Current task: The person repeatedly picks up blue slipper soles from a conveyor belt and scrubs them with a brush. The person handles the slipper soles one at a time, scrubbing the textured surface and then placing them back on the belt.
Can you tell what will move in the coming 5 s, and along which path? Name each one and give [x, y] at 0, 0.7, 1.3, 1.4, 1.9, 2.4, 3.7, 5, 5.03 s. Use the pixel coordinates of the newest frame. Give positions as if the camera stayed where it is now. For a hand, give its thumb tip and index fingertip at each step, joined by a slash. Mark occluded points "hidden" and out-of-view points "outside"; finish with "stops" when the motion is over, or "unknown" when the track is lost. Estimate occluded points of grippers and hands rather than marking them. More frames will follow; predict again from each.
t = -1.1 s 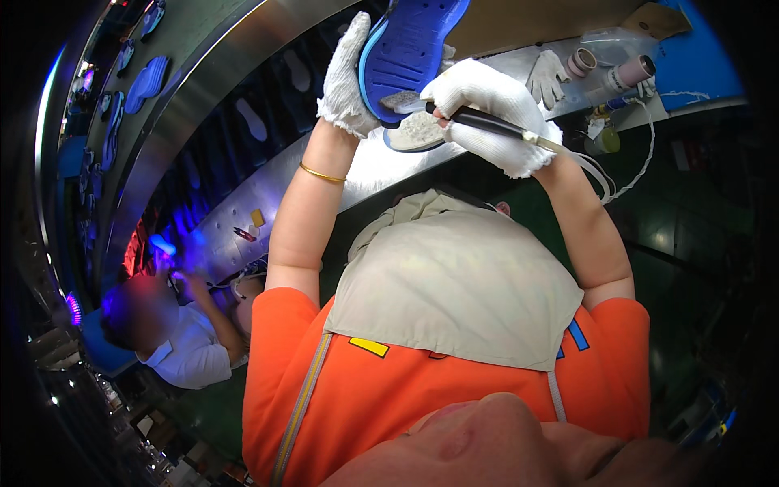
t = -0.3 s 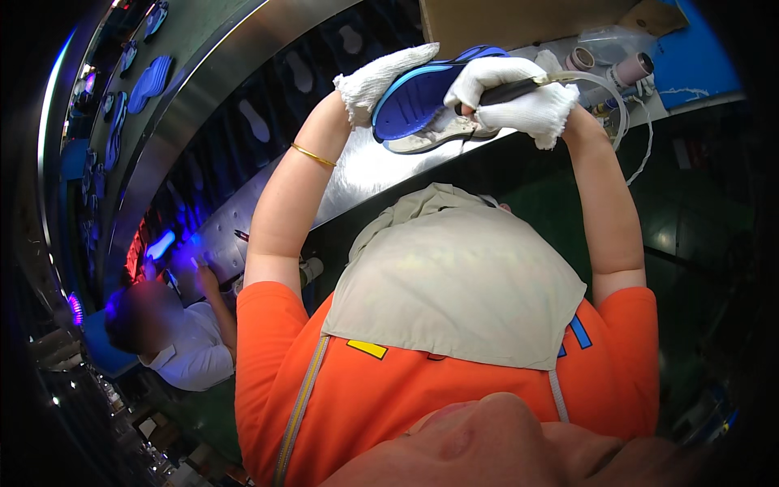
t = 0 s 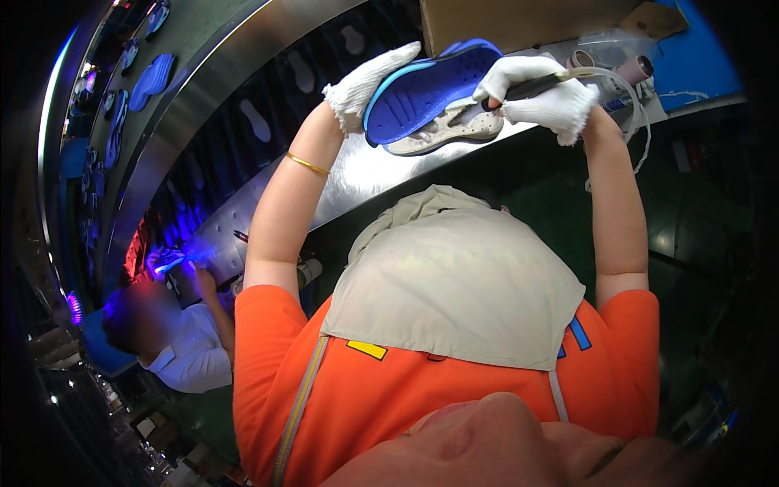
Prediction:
blue slipper sole: [432, 89] [409, 80] [404, 83] [404, 85] [402, 87] [370, 61] [171, 59] hidden hidden
blue slipper sole: hidden hidden hidden hidden hidden hidden hidden [261, 44] [283, 54]
black-handled brush with hose: [511, 95] [452, 115] [453, 111] [480, 88] [475, 95] [450, 129] [462, 81] [508, 68] [498, 63]
left hand: [411, 44]/[435, 72] [371, 74]/[417, 64] [363, 79]/[412, 64] [357, 80]/[411, 67] [364, 73]/[409, 66] [320, 43]/[391, 35] [158, 53]/[144, 60] [251, 24]/[297, 11] [270, 34]/[321, 22]
right hand: [499, 109]/[495, 101] [438, 119]/[435, 107] [431, 111]/[430, 97] [449, 100]/[448, 84] [471, 100]/[464, 94] [447, 129]/[442, 117] [455, 84]/[452, 76] [489, 71]/[492, 52] [483, 67]/[486, 46]

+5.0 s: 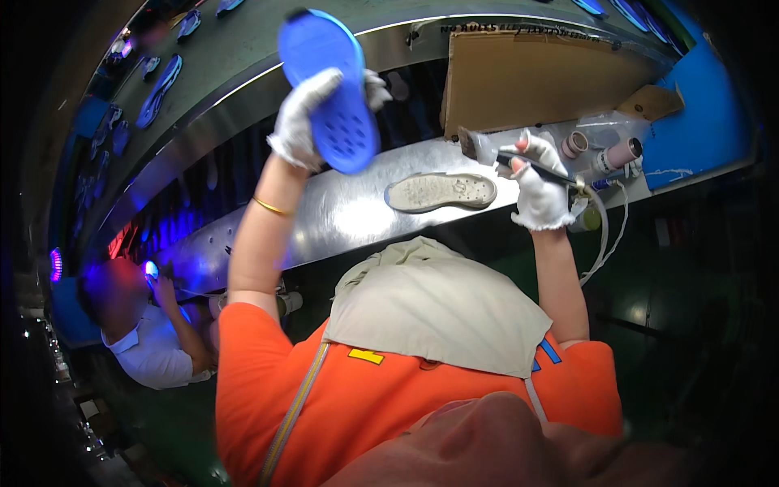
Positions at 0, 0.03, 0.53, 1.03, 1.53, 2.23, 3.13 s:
blue slipper sole: [331, 91] [348, 107] [433, 191] [426, 206] [419, 175] [409, 153] [418, 169]
black-handled brush with hose: [526, 163] [520, 160] [461, 167] [473, 210] [480, 211] [466, 211] [466, 205]
left hand: [328, 70]/[369, 69] [342, 85]/[386, 87] [384, 148]/[433, 144] [390, 152]/[438, 162] [364, 155]/[439, 153] [336, 131]/[436, 121] [431, 127]/[441, 149]
right hand: [511, 163]/[517, 147] [508, 161]/[513, 143] [442, 172]/[448, 153] [454, 218]/[457, 202] [459, 213]/[464, 206] [450, 219]/[453, 208] [457, 213]/[453, 207]

